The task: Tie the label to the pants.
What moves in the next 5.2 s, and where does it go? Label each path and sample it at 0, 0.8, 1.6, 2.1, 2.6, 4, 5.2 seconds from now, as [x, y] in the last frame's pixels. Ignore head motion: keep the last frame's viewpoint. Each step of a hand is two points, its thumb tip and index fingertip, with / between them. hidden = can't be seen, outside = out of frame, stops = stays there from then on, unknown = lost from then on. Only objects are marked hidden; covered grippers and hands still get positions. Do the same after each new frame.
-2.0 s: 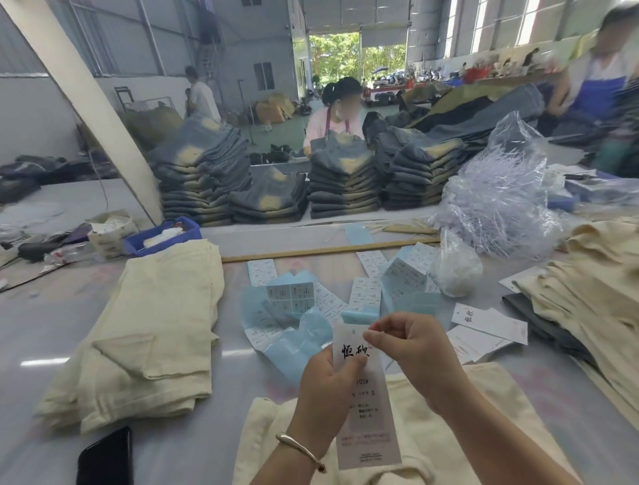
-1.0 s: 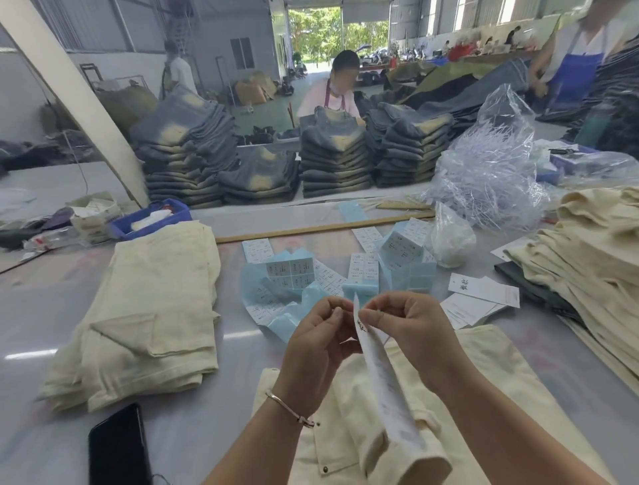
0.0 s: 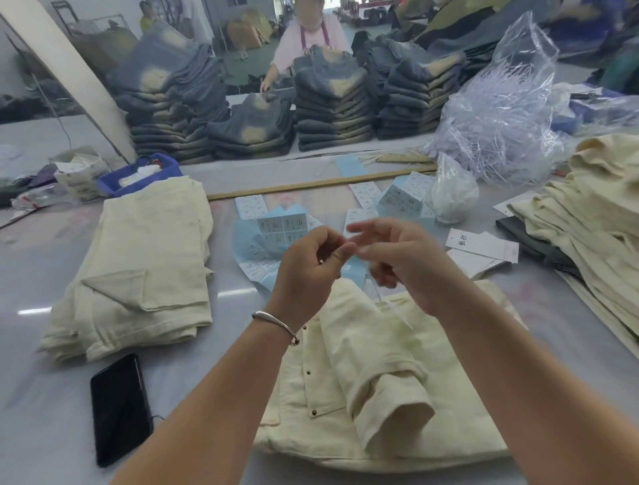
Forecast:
white paper hang tag: [392, 298] [371, 326] [345, 333] [339, 330] [344, 325] [296, 384] [284, 398]
cream pants: [389, 380] [389, 380] [363, 374] [352, 368] [362, 361] stops
thin white tag string: [371, 275] [234, 385] [253, 417] [258, 410] [260, 408] [275, 376] [260, 378]
left hand: [350, 243]/[346, 252] [254, 382]/[243, 376] [251, 418]/[248, 411] [263, 415]/[259, 406] [248, 407]/[246, 409] [275, 379]/[274, 375] [255, 377]/[252, 375]
right hand: [359, 250]/[348, 236] [268, 372]/[267, 368] [272, 408]/[262, 417] [276, 407]/[268, 410] [292, 356]/[269, 355] [286, 377]/[286, 378] [263, 379]/[266, 379]

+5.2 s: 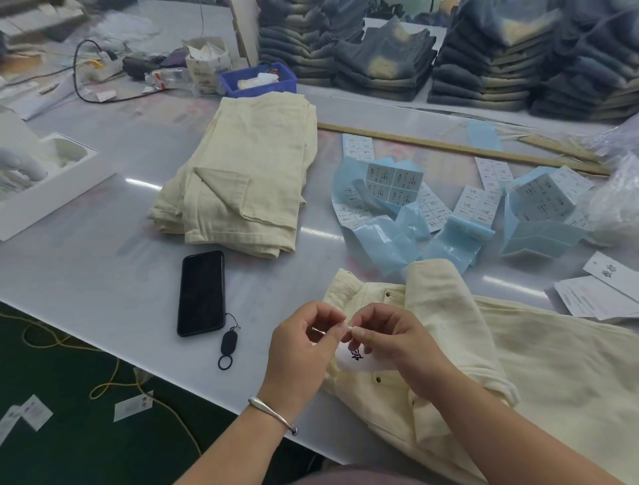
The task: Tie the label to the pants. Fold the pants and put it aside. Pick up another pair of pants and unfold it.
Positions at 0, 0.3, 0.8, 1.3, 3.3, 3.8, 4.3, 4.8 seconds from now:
white paper hang tag: [366, 358] [366, 360] [378, 355] [387, 354] hidden hidden hidden hidden
cream pants: [489, 372] [489, 372] [489, 372] [499, 405] hidden outside outside outside
thin white tag string: [347, 328] [347, 329] [355, 340] [363, 350] hidden hidden hidden hidden
left hand: [342, 325]/[343, 322] [346, 330]/[341, 321] [349, 331]/[321, 300] [378, 352]/[389, 353] unknown
right hand: [350, 330]/[351, 331] [350, 333]/[352, 335] [375, 324]/[370, 309] [450, 351]/[449, 335] unknown

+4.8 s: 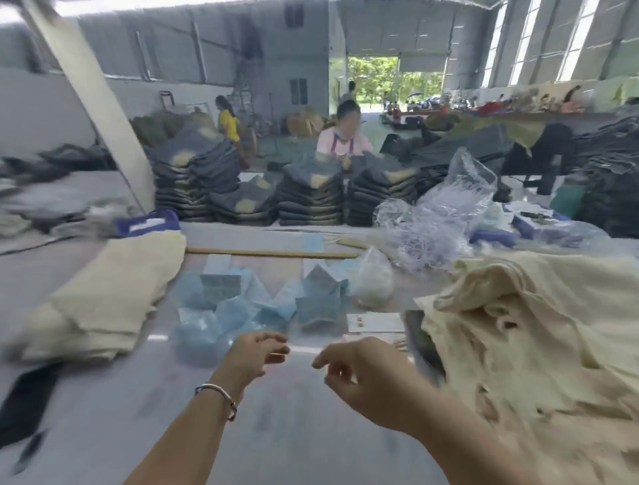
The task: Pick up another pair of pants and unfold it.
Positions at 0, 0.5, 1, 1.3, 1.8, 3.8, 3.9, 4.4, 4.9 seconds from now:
cream pants: [110, 290] [108, 288] [109, 271] [107, 284] [106, 301] [303, 434] [305, 434] [297, 437] [280, 407]
left hand: [279, 344]/[288, 342] [108, 338]/[101, 301] [54, 256]/[59, 252] [102, 305]/[96, 306] [34, 284]/[36, 294] outside outside/[297, 480] [268, 421]/[249, 411] [172, 374]/[169, 370]
right hand: [326, 366]/[309, 358] [148, 359]/[136, 360] [137, 335]/[136, 337] [123, 247]/[106, 267] [88, 291]/[79, 286] [415, 461]/[420, 452] [419, 464]/[420, 445] [405, 451]/[417, 422] [347, 385]/[366, 360]

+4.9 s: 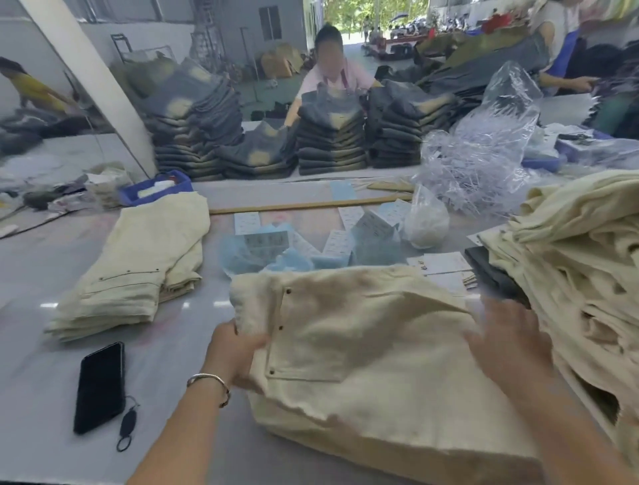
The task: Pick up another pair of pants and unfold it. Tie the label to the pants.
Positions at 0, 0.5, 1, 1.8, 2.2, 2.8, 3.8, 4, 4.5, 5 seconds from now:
cream pants: [379, 355] [375, 370] [398, 381] [397, 367] [397, 367] [391, 369] [354, 352] stops
blue sticker backing sheet: [332, 252] [332, 252] [332, 252] [332, 252] [332, 252] [332, 252] [332, 252] [332, 252] [336, 261] [337, 265]
left hand: [274, 337]/[264, 333] [268, 355]/[263, 341] [295, 358]/[285, 351] [301, 327]/[302, 334] [305, 335]/[307, 336] [293, 358]/[296, 363] [298, 276]/[302, 280] [330, 247]/[329, 235] [327, 272]/[326, 259] [330, 250]/[331, 242]
right hand: [463, 327]/[477, 300] [353, 333]/[356, 339] [324, 334]/[311, 331] [304, 319]/[303, 315] [299, 319]/[304, 339] [310, 357]/[306, 361] [380, 325]/[375, 324] [372, 306]/[366, 304] [337, 257]/[340, 266] [333, 266]/[334, 258]

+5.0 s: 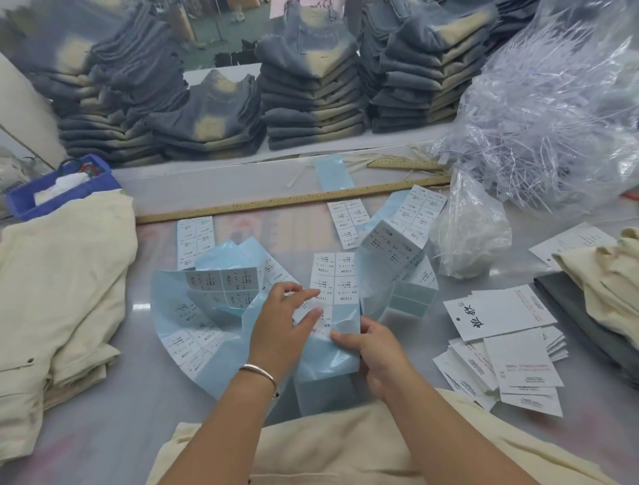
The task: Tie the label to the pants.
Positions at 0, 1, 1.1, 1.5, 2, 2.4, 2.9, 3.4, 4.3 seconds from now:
blue sticker backing sheet: [332, 325] [336, 332] [335, 333] [333, 332] [321, 310] [336, 285] stops
small white size sticker: hidden [327, 305] [325, 308] [315, 292] [285, 296] [419, 365] [459, 409] [439, 393] outside
white paper hang tag: [499, 311] [499, 311] [499, 311] [499, 311] [499, 311] [499, 311] [499, 311] [484, 311] [464, 453]
left hand: [319, 307]/[320, 291] [331, 304]/[329, 300] [330, 305]/[328, 302] [321, 296]/[322, 298] [264, 289]/[262, 288] [397, 380]/[387, 369] [455, 418]/[456, 421] [433, 401]/[432, 402] outside
right hand: [326, 338]/[327, 317] [335, 300]/[325, 306] [336, 297]/[326, 306] [333, 291]/[326, 297] [338, 261]/[324, 285] [426, 380]/[434, 389] [523, 361]/[531, 369] [470, 332]/[449, 292] [479, 362]/[479, 387]

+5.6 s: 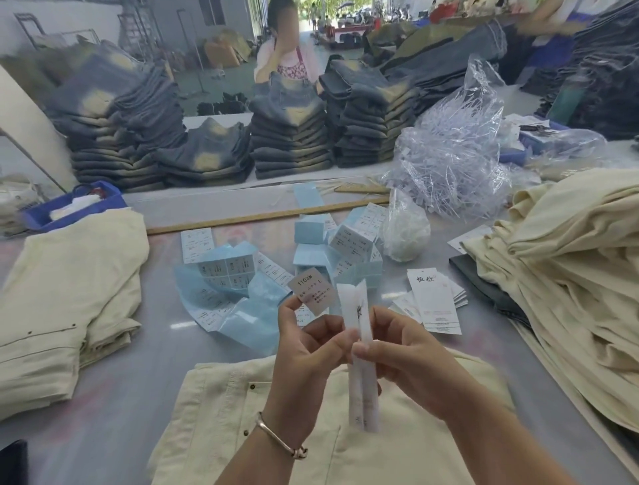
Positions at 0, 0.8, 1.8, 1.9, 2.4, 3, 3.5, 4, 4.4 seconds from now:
small white size sticker: [313, 290] [301, 282] [350, 341] [349, 344] [332, 340] [351, 340] [359, 366] [379, 322] [366, 325]
white paper hang tag: [357, 355] [349, 328] [351, 343] [349, 342] [335, 343] [350, 338] [357, 363] [378, 328] [365, 330]
left hand: [361, 334]/[323, 291] [336, 314]/[303, 286] [344, 354]/[347, 352] [342, 352]/[342, 353] [344, 331]/[321, 353] [334, 354]/[304, 328] [358, 359]/[357, 365] [387, 326]/[391, 324] [375, 310]/[373, 323]
right hand: [350, 352]/[346, 344] [397, 304]/[401, 291] [368, 315]/[351, 318] [367, 315]/[349, 320] [326, 345]/[330, 318] [362, 310]/[357, 312] [350, 345]/[348, 334] [380, 273]/[402, 293] [388, 247]/[377, 242]

